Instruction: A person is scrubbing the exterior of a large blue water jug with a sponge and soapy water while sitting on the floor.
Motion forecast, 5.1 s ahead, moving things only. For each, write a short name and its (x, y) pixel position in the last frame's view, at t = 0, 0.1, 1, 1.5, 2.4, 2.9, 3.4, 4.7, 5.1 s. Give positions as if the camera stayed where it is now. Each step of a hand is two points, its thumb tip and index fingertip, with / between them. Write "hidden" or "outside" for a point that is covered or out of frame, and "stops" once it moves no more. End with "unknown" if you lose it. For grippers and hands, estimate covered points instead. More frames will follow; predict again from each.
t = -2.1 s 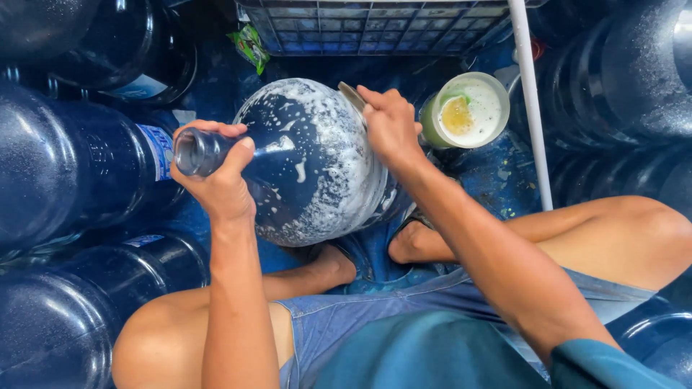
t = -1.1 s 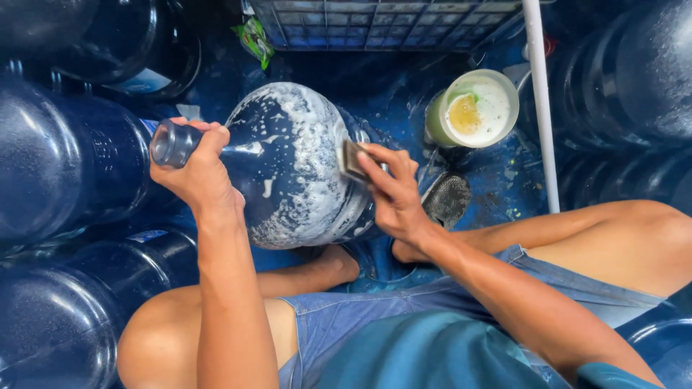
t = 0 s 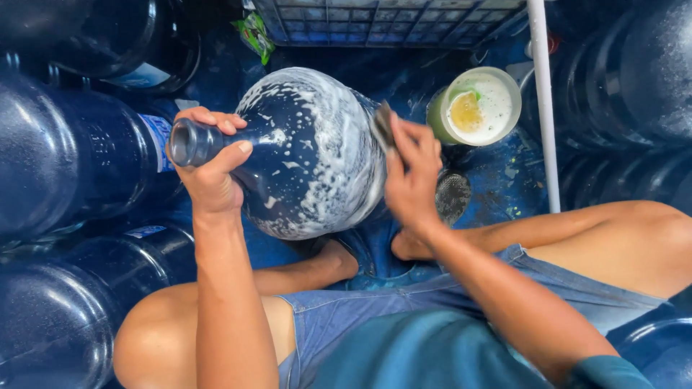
small dark scrubbing sponge: (384, 125) (373, 107) (386, 160) (377, 134) (372, 157) (362, 110) (373, 102) (352, 190) (364, 175)
left hand: (257, 142)/(212, 126) (256, 142)/(212, 124) (263, 144)/(218, 130) (248, 137)/(202, 123) (227, 111)/(188, 111) (239, 127)/(205, 126) (267, 145)/(222, 132) (218, 130)/(179, 127) (212, 131)/(175, 129)
right hand: (386, 155)/(385, 122) (381, 142)/(378, 104) (380, 180)/(390, 147) (377, 163)/(379, 127) (369, 182)/(373, 144) (364, 127)/(369, 102) (384, 122)/(381, 97) (371, 205)/(349, 177) (380, 197)/(356, 172)

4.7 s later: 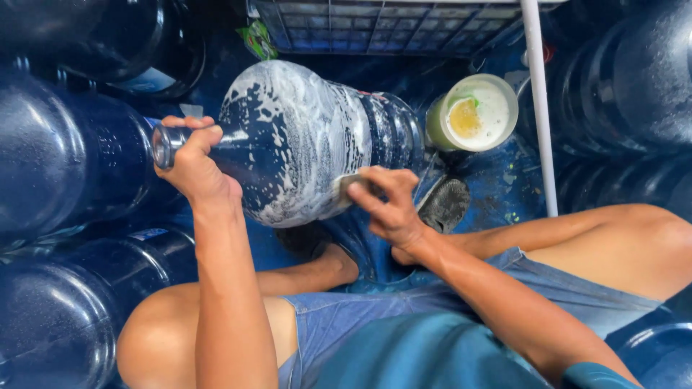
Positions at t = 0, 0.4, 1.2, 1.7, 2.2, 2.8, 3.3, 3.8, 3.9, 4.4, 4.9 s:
small dark scrubbing sponge: (351, 189) (363, 175) (469, 106) (376, 113) (361, 102) (384, 117) (361, 131) (362, 176) (388, 158) (377, 139) (378, 190)
left hand: (221, 131)/(183, 127) (215, 132)/(180, 129) (212, 133)/(177, 133) (218, 138)/(179, 133) (216, 142)/(177, 133) (218, 143)/(179, 129) (201, 128)/(171, 132) (194, 127)/(176, 135) (201, 128)/(164, 136) (204, 127)/(171, 137) (213, 126)/(180, 132)
right hand: (370, 204)/(348, 177) (378, 196)/(355, 172) (465, 104)/(473, 105) (376, 140)/(380, 113) (370, 130)/(364, 102) (398, 134)/(383, 110) (383, 148)/(365, 128) (378, 183)/(357, 163) (399, 180)/(382, 150) (391, 153)/(381, 129) (373, 200)/(386, 167)

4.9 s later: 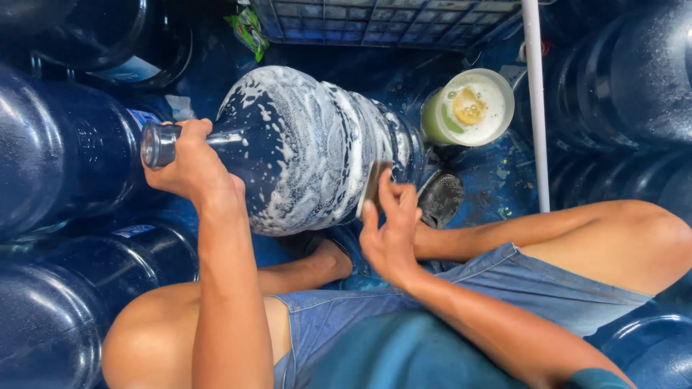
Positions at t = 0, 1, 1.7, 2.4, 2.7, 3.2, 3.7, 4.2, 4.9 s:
large blue soapy water jug: (301, 150) (309, 165) (306, 156) (303, 149) (304, 151) (300, 151) (304, 151) (303, 153) (313, 140)
small dark scrubbing sponge: (373, 186) (382, 128) (363, 184) (381, 124) (381, 177) (375, 176) (387, 116) (362, 123) (460, 94)
left hand: (201, 119)/(165, 126) (240, 127)/(201, 115) (220, 120)/(182, 120) (218, 144)/(181, 131) (213, 141)/(169, 136) (199, 138)/(166, 133) (211, 136)/(180, 124) (216, 135)/(186, 119) (223, 110)/(189, 115)
right hand: (368, 196)/(381, 162) (398, 140)/(382, 114) (360, 193)/(369, 153) (382, 144)/(383, 117) (371, 187)/(385, 155) (378, 186)/(377, 166) (395, 137)/(386, 114) (379, 140)/(367, 117) (454, 109)/(460, 85)

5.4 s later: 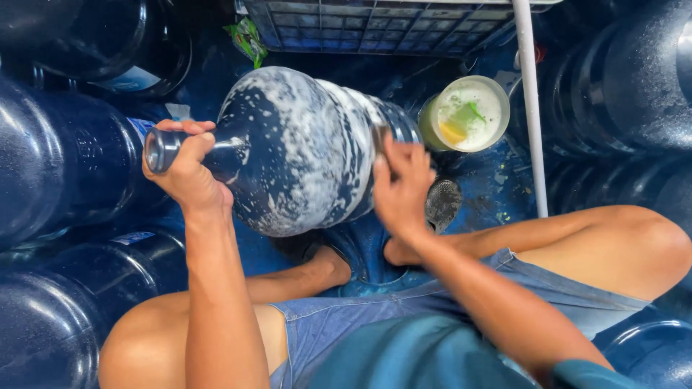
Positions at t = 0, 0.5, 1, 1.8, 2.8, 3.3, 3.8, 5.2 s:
large blue soapy water jug: (303, 150) (299, 148) (307, 159) (305, 167) (297, 157) (300, 155) (305, 162) (307, 161)
small dark scrubbing sponge: (381, 144) (382, 104) (364, 130) (358, 112) (364, 134) (349, 178) (362, 146) (355, 101)
left hand: (214, 136)/(181, 128) (209, 138)/(178, 127) (216, 140)/(185, 123) (227, 148)/(195, 128) (189, 130)/(163, 135) (188, 130)/(164, 137) (197, 130)/(170, 135) (201, 131)/(174, 133)
right hand: (375, 155)/(378, 135) (390, 131)/(381, 108) (381, 149)/(369, 125) (370, 122)/(362, 110) (367, 159)/(367, 129) (365, 187)/(345, 173) (370, 162)/(359, 142) (369, 120)/(362, 101)

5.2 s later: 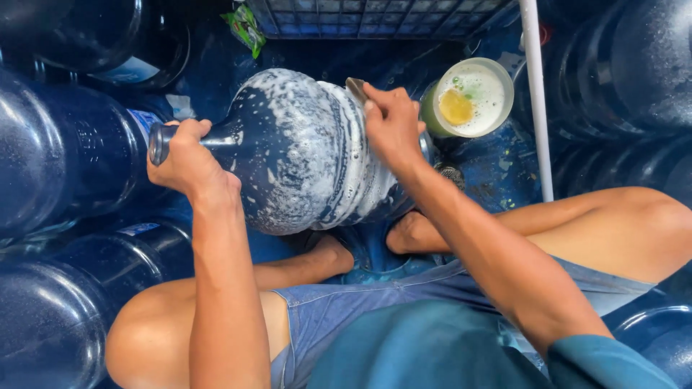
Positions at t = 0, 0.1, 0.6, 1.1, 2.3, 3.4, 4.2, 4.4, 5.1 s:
large blue soapy water jug: (309, 152) (303, 150) (305, 145) (304, 153) (315, 128) (301, 148) stops
small dark scrubbing sponge: (357, 92) (365, 123) (343, 178) (371, 163) (463, 94) (362, 97) (376, 109) (364, 127) (340, 153)
left hand: (203, 123)/(177, 124) (193, 124)/(169, 130) (186, 121)/(164, 130) (191, 123)/(169, 128) (218, 109)/(188, 110) (204, 118)/(176, 119) (206, 119)/(181, 119) (206, 121)/(182, 120) (191, 116)/(169, 120)
right hand: (371, 111)/(364, 92) (365, 149)/(361, 123) (370, 187)/(344, 169) (394, 186)/(367, 158) (469, 113)/(464, 96) (366, 117)/(365, 97) (386, 130)/(373, 103) (379, 141)/(362, 119) (367, 158)/(343, 142)

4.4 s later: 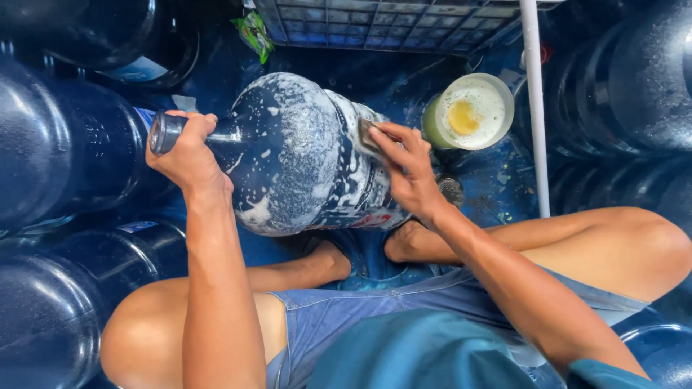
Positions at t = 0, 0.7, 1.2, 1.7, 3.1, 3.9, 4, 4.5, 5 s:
small dark scrubbing sponge: (369, 135) (344, 160) (377, 176) (388, 146) (365, 101) (467, 106) (463, 114) (391, 171) (402, 127)
left hand: (213, 124)/(190, 122) (198, 118)/(177, 122) (197, 126)/(169, 135) (188, 131)/(161, 140) (219, 127)/(196, 128) (177, 139)/(174, 147) (180, 139)/(177, 146) (180, 142)/(170, 152) (192, 141)/(168, 128)
right hand: (383, 149)/(367, 127) (371, 165)/(349, 149) (384, 205)/(363, 177) (398, 164)/(388, 138) (377, 110)/(370, 99) (470, 125)/(474, 101) (476, 129)/(468, 110) (387, 183)/(395, 153) (397, 145)/(402, 119)

